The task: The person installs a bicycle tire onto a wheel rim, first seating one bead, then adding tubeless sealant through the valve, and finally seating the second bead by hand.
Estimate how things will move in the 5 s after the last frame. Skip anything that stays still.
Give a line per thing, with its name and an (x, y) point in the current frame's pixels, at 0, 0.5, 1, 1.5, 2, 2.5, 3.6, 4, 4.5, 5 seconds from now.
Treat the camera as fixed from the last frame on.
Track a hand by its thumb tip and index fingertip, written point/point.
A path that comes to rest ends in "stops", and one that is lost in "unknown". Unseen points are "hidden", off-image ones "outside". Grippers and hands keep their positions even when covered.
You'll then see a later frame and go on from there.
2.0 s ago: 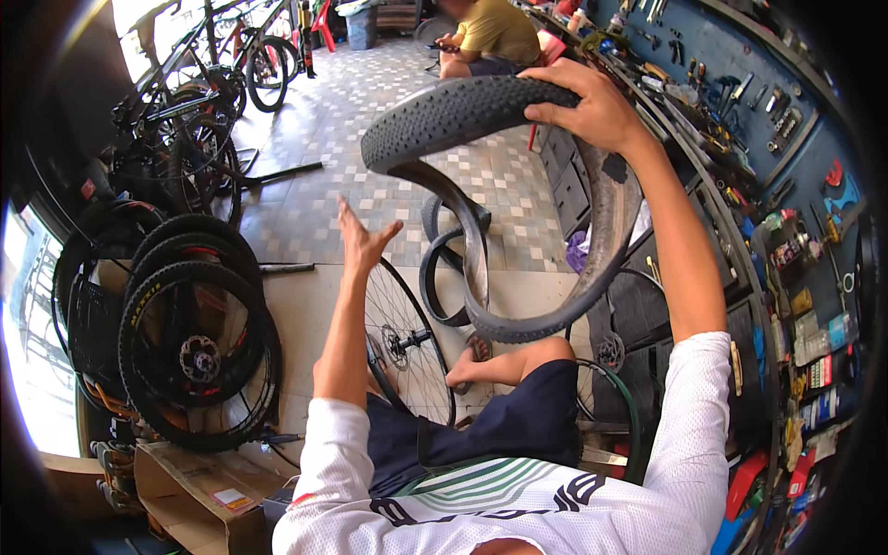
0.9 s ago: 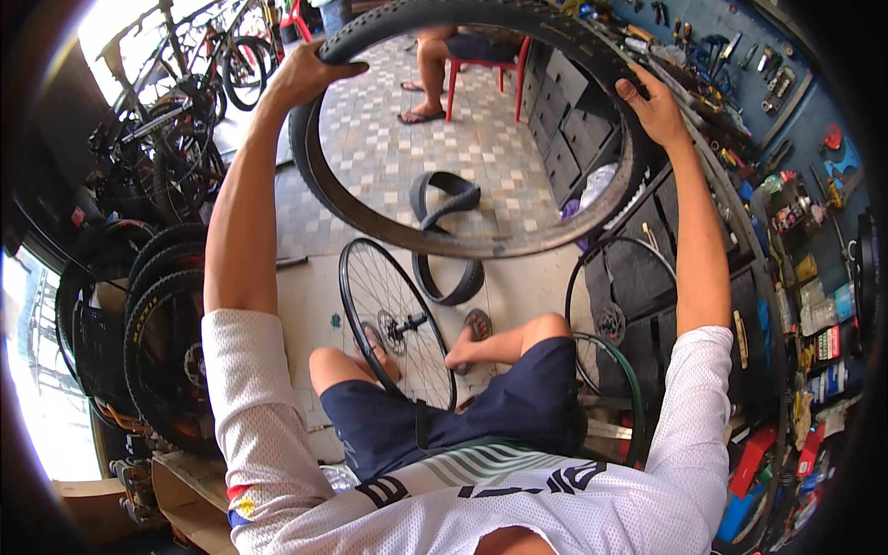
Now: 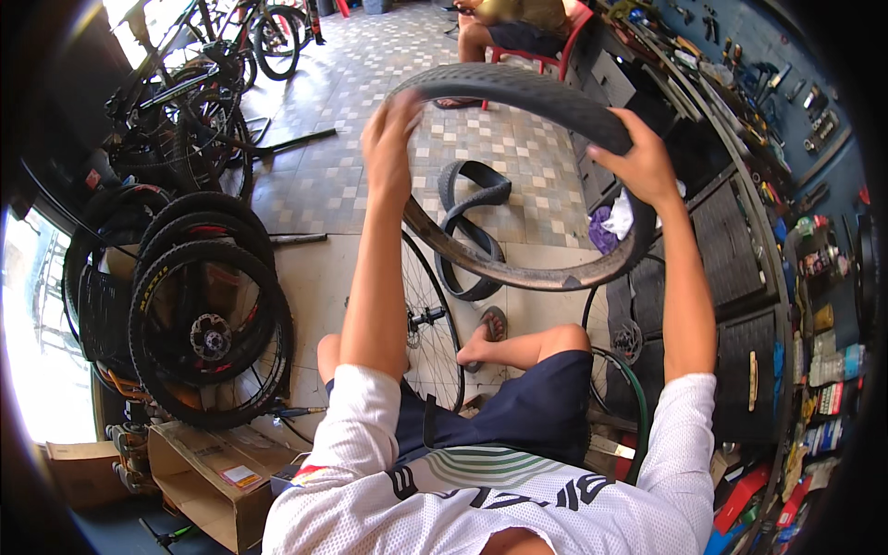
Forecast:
black knobby bicycle tire: (520, 178) (483, 211) (432, 192) (436, 213) (419, 243) (417, 280) stops
spoked wheel with black rim and disc rotor: (416, 319) (416, 319) (416, 319) (411, 327) (370, 303) (376, 300) (375, 289) (389, 282) (404, 285) (412, 286)
left hand: (421, 101)/(427, 96) (451, 124)/(476, 119) (552, 228)/(544, 200) (369, 293)/(361, 287) (357, 272)/(352, 263) (368, 290)/(361, 283) (362, 261)/(354, 252) (387, 250)/(373, 244) (409, 257)/(389, 249) (409, 245)/(403, 238)
right hand: (593, 151)/(601, 115) (646, 251)/(648, 230) (466, 166)/(481, 127) (445, 180)/(471, 146) (431, 226)/(458, 196) (422, 278)/(447, 249) (421, 273)/(448, 243) stops

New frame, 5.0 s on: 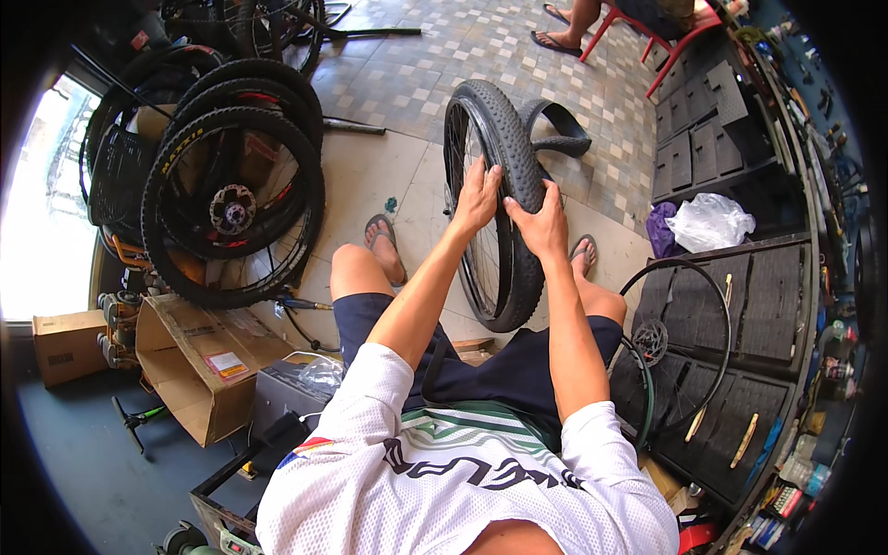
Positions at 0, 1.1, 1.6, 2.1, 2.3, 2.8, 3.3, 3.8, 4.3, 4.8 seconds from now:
black knobby bicycle tire: (495, 205) (497, 199) (496, 199) (494, 197) (496, 199) (493, 199) (495, 197) (525, 89) (546, 131) (541, 116)
spoked wheel with black rim and disc rotor: (484, 208) (483, 200) (481, 201) (479, 197) (483, 198) (483, 198) (487, 195) (590, 132) (702, 317) (656, 296)
left hand: (495, 165)/(487, 155) (491, 182)/(490, 166) (510, 210)/(505, 188) (501, 171)/(504, 157) (514, 179)/(507, 168) (508, 184)/(508, 168) (517, 185)/(513, 175) outside/(544, 14) outside outside
right hand: (506, 200)/(542, 179) (517, 187)/(531, 171) (520, 187)/(528, 172) (516, 184)/(541, 168) (520, 191)/(545, 177) (511, 200)/(533, 180) (523, 202)/(552, 180) (689, 234)/(694, 200) (708, 247)/(689, 210) (683, 241)/(736, 232)

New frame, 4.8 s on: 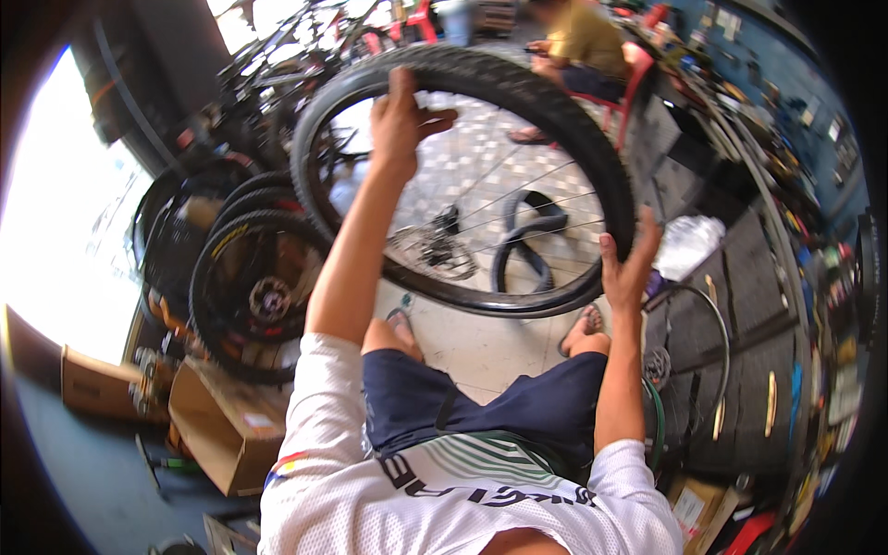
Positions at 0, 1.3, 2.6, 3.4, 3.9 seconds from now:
black knobby bicycle tire: (465, 180) (505, 192) (522, 203) (554, 195) (565, 182)
spoked wheel with black rim and disc rotor: (461, 194) (506, 203) (526, 213) (559, 201) (571, 187)
left hand: (399, 69)/(421, 95) (338, 231)/(332, 231) (374, 159)/(391, 178) (388, 207)/(420, 214) (411, 228)/(438, 241)
right hand: (601, 235)/(647, 212) (514, 273)/(524, 262) (557, 297)/(568, 289) (565, 270)/(573, 265) (571, 253)/(579, 250)

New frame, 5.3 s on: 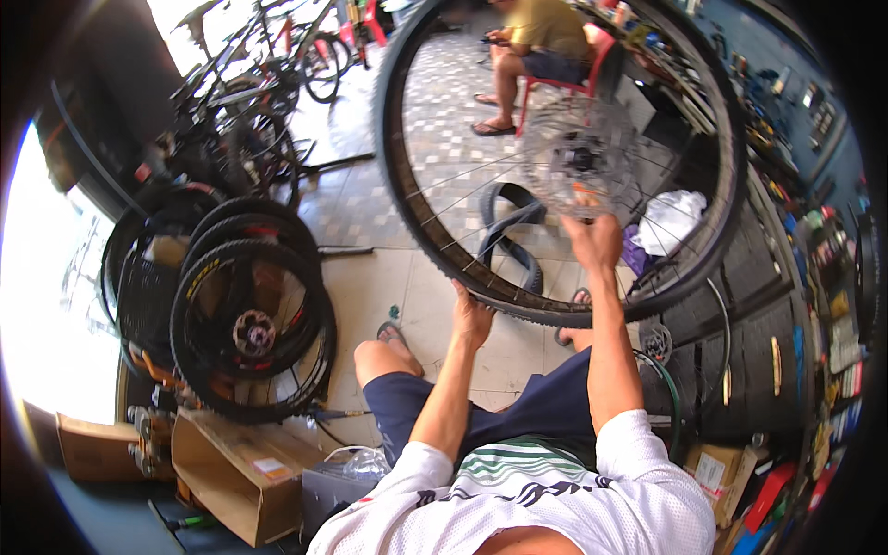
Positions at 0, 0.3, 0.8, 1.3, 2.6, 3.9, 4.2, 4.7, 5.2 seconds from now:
black knobby bicycle tire: (561, 150) (555, 125) (540, 197) (553, 209) (590, 221) (591, 219) (581, 218) (553, 223) (570, 220)
spoked wheel with black rim and disc rotor: (566, 150) (544, 139) (537, 210) (547, 229) (586, 235) (587, 234) (578, 233) (552, 235) (567, 232)
left hand: (455, 279)/(480, 273) (420, 243)/(424, 247) (556, 109)/(528, 45) (442, 70)/(423, 61) (438, 71)/(411, 68) (695, 150)/(668, 114) (687, 128)/(655, 112) (658, 112)/(624, 96) (641, 104)/(594, 73)
right hand: (562, 214)/(572, 206) (559, 217)/(564, 205) (564, 243)/(562, 235) (568, 238)/(561, 226) (710, 183)/(710, 175) (698, 161)/(697, 166) (687, 141)/(687, 156) (654, 130)/(661, 145) (677, 134)/(676, 134)

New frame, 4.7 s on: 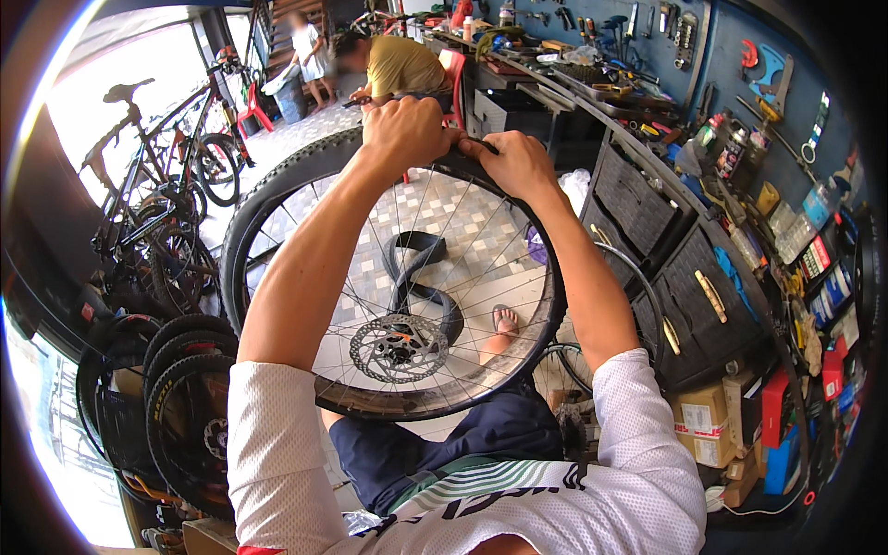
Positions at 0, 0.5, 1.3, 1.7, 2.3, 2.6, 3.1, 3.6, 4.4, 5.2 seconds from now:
black knobby bicycle tire: (394, 272) (393, 268) (393, 275) (396, 277) (407, 291) (403, 280) (393, 275) (398, 278) (402, 290) (387, 291)
spoked wheel with black rim and disc rotor: (397, 283) (395, 280) (397, 287) (398, 285) (406, 297) (405, 289) (396, 284) (401, 287) (402, 301) (392, 300)
left hand: (457, 129)/(424, 128) (417, 137)/(375, 128) (427, 152)/(392, 149) (423, 133)/(401, 140) (434, 146)/(412, 142) (431, 151)/(400, 142) (389, 135)/(363, 149) (393, 133)/(369, 136) (395, 132)/(375, 123) (358, 148)/(337, 161)
right hand: (460, 147)/(483, 154) (466, 145)/(484, 140) (438, 145)/(456, 142) (438, 136)/(459, 142) (437, 154)/(458, 156) (450, 143)/(467, 146) (395, 141)/(406, 124) (395, 137)/(417, 132) (414, 142)/(422, 127) (363, 148)/(386, 142)

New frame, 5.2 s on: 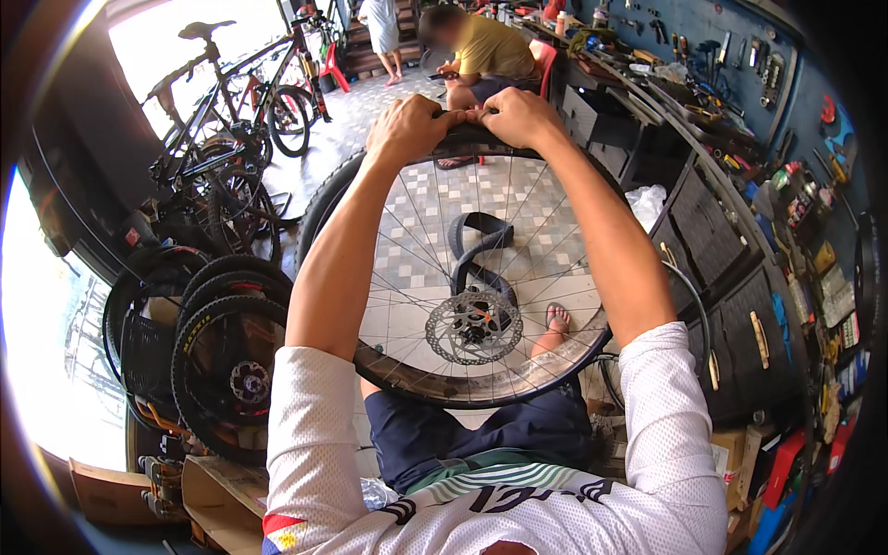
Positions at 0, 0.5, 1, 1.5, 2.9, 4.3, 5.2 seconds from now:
black knobby bicycle tire: (465, 261) (467, 247) (452, 222) (455, 284) (457, 246) (501, 308) (491, 310)
spoked wheel with black rim and disc rotor: (468, 271) (469, 258) (452, 237) (450, 289) (477, 249) (506, 311) (496, 312)
left hand: (462, 113)/(435, 123) (384, 141)/(370, 131) (357, 181)/(349, 136) (426, 234)/(440, 228) (391, 193)/(392, 199) (480, 302)/(471, 290) (477, 301)/(447, 275)
right hand: (467, 115)/(488, 114) (478, 135)/(498, 100) (545, 164)/(540, 133) (484, 370)/(496, 337) (485, 337)/(499, 308) (539, 332)/(548, 328) (536, 342)/(544, 338)

